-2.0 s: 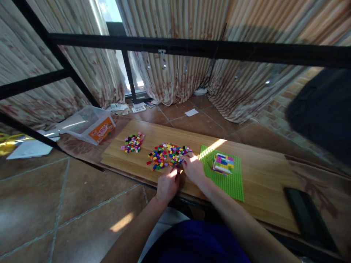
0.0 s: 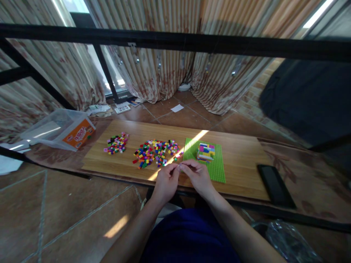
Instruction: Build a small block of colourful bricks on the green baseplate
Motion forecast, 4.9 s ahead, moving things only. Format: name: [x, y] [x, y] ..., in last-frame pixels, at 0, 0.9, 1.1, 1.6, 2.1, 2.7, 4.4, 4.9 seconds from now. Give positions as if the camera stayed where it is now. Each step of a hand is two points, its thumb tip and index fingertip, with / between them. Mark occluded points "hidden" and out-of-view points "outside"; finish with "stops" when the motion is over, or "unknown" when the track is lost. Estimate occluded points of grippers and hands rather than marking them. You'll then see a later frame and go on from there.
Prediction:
small lilac brick: hidden hidden hidden [209, 170] [210, 162] [214, 155] hidden hidden
left hand: [182, 168]/[183, 171] [168, 154]/[166, 156] [170, 154]/[169, 152] [208, 172]/[210, 170] [209, 164]/[212, 162] [213, 155]/[215, 152] [208, 162]/[213, 155] [164, 166]/[165, 159]
right hand: [182, 166]/[180, 166] [215, 166]/[215, 168] [220, 165]/[219, 165] [213, 171]/[210, 172] [220, 166]/[216, 169] [228, 165]/[224, 166] [210, 149]/[210, 150] [221, 163]/[218, 162]

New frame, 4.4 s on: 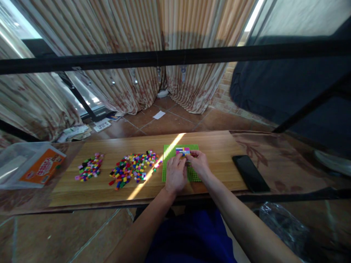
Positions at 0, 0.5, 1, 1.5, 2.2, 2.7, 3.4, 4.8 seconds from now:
small yellow brick: hidden hidden hidden hidden hidden hidden [159, 180] [189, 156]
left hand: [185, 167]/[188, 159] [141, 182]/[142, 174] [136, 187]/[137, 180] [135, 188]/[136, 180] [136, 188]/[136, 179] [137, 188]/[136, 178] [158, 185]/[162, 181] [187, 160]/[186, 162]
right hand: [185, 153]/[187, 153] [194, 166]/[194, 164] [160, 181]/[158, 180] [149, 177]/[147, 175] [145, 173]/[142, 173] [144, 172]/[142, 171] [158, 181]/[160, 176] [187, 156]/[189, 157]

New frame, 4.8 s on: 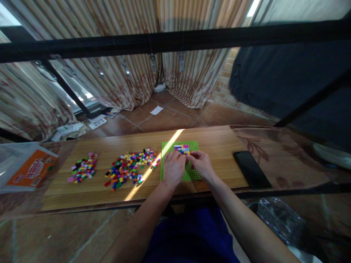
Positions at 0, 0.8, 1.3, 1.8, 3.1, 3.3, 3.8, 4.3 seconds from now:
lime green brick: hidden hidden hidden hidden [135, 171] [132, 172] [157, 182] [185, 155]
left hand: [187, 158]/[185, 161] [144, 178]/[147, 173] [139, 188]/[137, 182] [138, 188]/[138, 180] [137, 190]/[138, 181] [134, 188]/[134, 180] [144, 181]/[148, 184] [174, 169]/[176, 161]
right hand: [186, 154]/[188, 155] [199, 159]/[199, 161] [211, 166]/[212, 166] [150, 185]/[146, 185] [136, 172]/[133, 171] [134, 174]/[130, 172] [146, 183]/[141, 182] [185, 156]/[183, 155]

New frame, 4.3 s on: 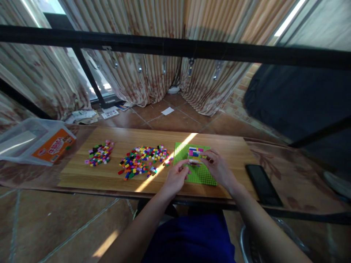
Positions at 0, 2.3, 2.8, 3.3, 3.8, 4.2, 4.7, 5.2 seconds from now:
small pale pink brick: hidden hidden hidden hidden [152, 172] [151, 179] [147, 180] [145, 183]
left hand: [189, 168]/[191, 161] [201, 173]/[200, 159] [156, 181]/[157, 176] [148, 183]/[149, 182] [147, 181]/[149, 179] [150, 177]/[151, 187] [147, 180]/[148, 184] [146, 184]/[147, 187]
right hand: [201, 158]/[198, 156] [202, 153]/[202, 155] [191, 179]/[188, 177] [160, 176]/[158, 173] [153, 172]/[153, 171] [152, 180]/[149, 179] [157, 179]/[155, 180] [159, 168]/[158, 164]

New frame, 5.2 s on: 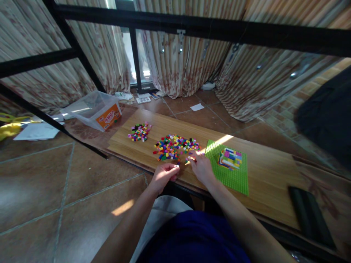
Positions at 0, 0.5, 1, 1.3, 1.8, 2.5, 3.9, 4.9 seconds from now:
left hand: [180, 168]/[178, 171] [174, 169]/[174, 172] [172, 168]/[172, 170] [171, 167]/[171, 169] [184, 155]/[182, 155] [184, 155]/[183, 159] [173, 168]/[171, 170] [186, 169]/[184, 176]
right hand: [190, 158]/[188, 154] [176, 160]/[175, 154] [180, 157]/[179, 153] [179, 157]/[179, 153] [185, 157]/[183, 153] [185, 154]/[183, 157] [181, 160]/[178, 160] [188, 173]/[185, 170]

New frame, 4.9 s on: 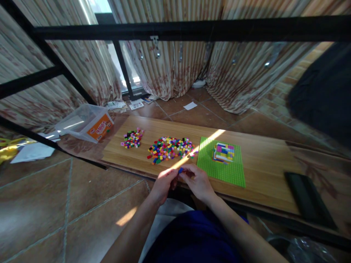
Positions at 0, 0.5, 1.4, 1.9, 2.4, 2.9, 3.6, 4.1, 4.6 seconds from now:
small blue brick: [180, 170] [195, 171] [227, 156] [219, 152] hidden hidden hidden hidden hidden
left hand: [179, 170]/[178, 177] [195, 171]/[194, 178] [222, 160]/[221, 162] [212, 158]/[212, 152] [219, 160]/[221, 152] [219, 160]/[223, 154] [220, 161]/[221, 153] [221, 161]/[219, 154] [221, 161]/[218, 157]
right hand: [182, 174]/[180, 171] [195, 175]/[193, 169] [227, 161]/[224, 155] [220, 155]/[218, 149] [220, 155]/[217, 152] stops

